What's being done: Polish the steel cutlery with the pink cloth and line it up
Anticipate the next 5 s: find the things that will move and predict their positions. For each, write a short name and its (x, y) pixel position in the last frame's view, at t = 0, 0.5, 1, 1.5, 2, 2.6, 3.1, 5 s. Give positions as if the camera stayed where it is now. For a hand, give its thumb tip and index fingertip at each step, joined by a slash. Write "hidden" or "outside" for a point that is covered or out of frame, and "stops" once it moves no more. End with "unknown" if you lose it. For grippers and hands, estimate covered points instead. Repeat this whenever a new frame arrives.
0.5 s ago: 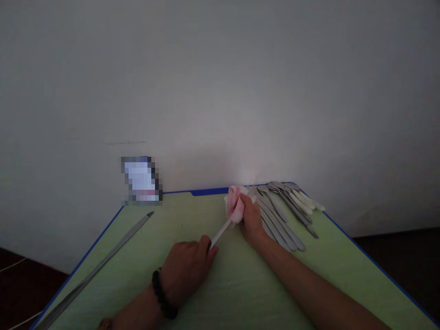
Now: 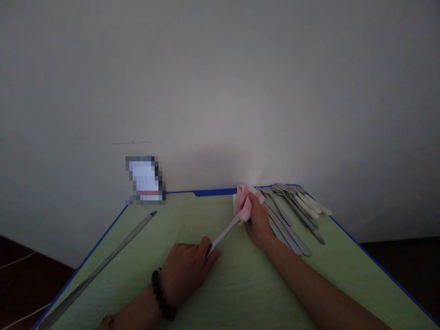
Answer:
pink and white cloth: (244, 202) (236, 206) (227, 210) (219, 214) (219, 214) (217, 216) (219, 214) hidden
steel table knife: (232, 225) (227, 213) (232, 213) (233, 205) (231, 202) (228, 205) (224, 216) (231, 216)
left hand: (212, 248)/(206, 252) (210, 232)/(206, 261) (216, 240)/(212, 262) (212, 233)/(213, 249) (213, 237)/(205, 257) (217, 238)/(208, 258) (219, 248)/(206, 268) (212, 231)/(206, 250)

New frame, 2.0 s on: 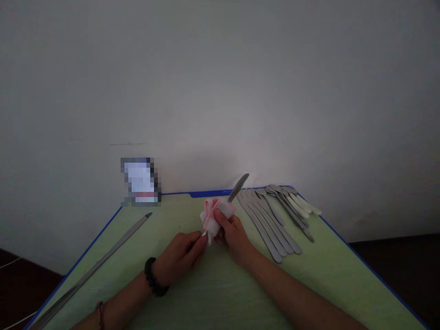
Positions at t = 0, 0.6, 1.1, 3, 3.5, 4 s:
pink and white cloth: (214, 215) (212, 217) (214, 215) hidden (233, 195) (215, 210)
steel table knife: (226, 204) (223, 206) (219, 216) (226, 217) (219, 204) (223, 203)
left hand: (208, 237)/(200, 257) (212, 238)/(203, 258) (213, 248)/(201, 268) (207, 231)/(201, 251) (200, 220)/(197, 238) (204, 225)/(201, 242)

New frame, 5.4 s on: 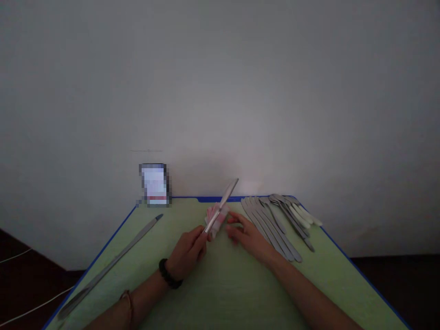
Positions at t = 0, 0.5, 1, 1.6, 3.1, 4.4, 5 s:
pink and white cloth: (216, 219) (216, 219) (216, 219) (216, 219) (213, 220) (228, 208) (225, 210)
steel table knife: (221, 205) (253, 255) (256, 247) (257, 235) stops
steel table knife: (120, 256) (120, 256) (120, 256) (120, 256) (120, 256) (199, 229) (206, 232)
left hand: (208, 233)/(209, 244) (229, 258)/(227, 267) (240, 257)/(240, 239) (254, 252)/(245, 228) (165, 251)/(157, 236) (204, 220)/(205, 228) (215, 226)/(215, 232)
right hand: (225, 225)/(225, 215) (236, 232)/(237, 238) (239, 233)/(242, 233) (263, 238)/(254, 228) (212, 241)/(215, 220) (232, 209)/(234, 213) (228, 211)/(224, 214)

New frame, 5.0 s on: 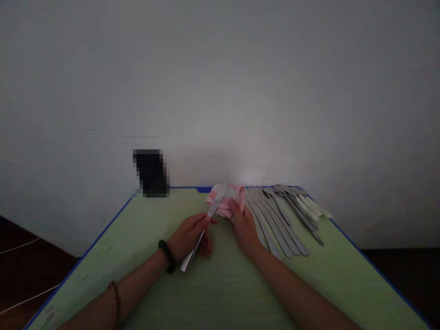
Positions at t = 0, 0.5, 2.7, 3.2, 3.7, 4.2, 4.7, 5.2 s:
pink and white cloth: (226, 200) (226, 207) (230, 210) (240, 206) (233, 205) (225, 205) (226, 204) (231, 202)
steel table knife: (206, 223) (214, 221) (222, 230) (232, 222) (226, 206) (229, 209) (232, 206) (235, 205)
left hand: (214, 217)/(215, 223) (218, 224)/(207, 242) (208, 219)/(210, 233) (231, 247)/(231, 242) (222, 227)/(218, 237) (223, 238)/(223, 246) (222, 236)/(211, 253) (221, 231)/(213, 250)
right hand: (229, 201)/(224, 205) (236, 195)/(225, 201) (236, 197)/(229, 202) (240, 193)/(235, 196) unknown

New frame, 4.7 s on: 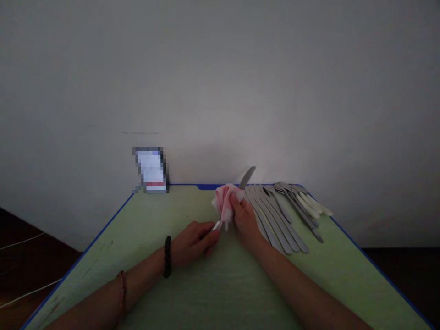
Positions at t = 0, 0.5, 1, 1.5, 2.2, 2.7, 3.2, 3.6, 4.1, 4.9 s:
pink and white cloth: (226, 201) (232, 198) (225, 213) (225, 212) (229, 209) (224, 209) (225, 208) (221, 212) stops
left hand: (222, 232)/(211, 249) (221, 228)/(213, 246) (224, 233)/(215, 248) (225, 233)/(217, 248) (224, 235)/(219, 250) (222, 231)/(220, 245) (220, 224)/(216, 238) (223, 227)/(214, 245) (221, 223)/(209, 242) (224, 228)/(208, 248)
right hand: (232, 192)/(226, 199) (241, 188)/(230, 201) (224, 198)/(223, 202) (223, 199)/(221, 204) (232, 195)/(226, 203) (221, 206)/(222, 201) (224, 205)/(221, 203) (217, 207)/(219, 204) (219, 204)/(219, 213) (220, 202)/(220, 215)

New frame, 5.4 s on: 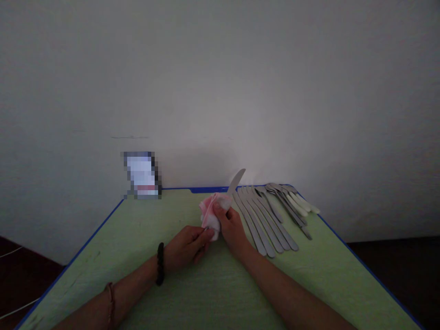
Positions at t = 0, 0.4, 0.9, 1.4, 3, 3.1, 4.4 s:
pink and white cloth: (213, 212) (217, 210) (221, 209) (246, 190) hidden hidden (213, 215)
steel table knife: (224, 202) (233, 210) (229, 200) (233, 208) (235, 205) (234, 204) (226, 200)
left hand: (214, 227)/(203, 252) (216, 241)/(209, 262) (212, 229)/(210, 240) (215, 232)/(215, 244) (215, 240)/(208, 244) (214, 236)/(208, 242) (207, 229)/(209, 238)

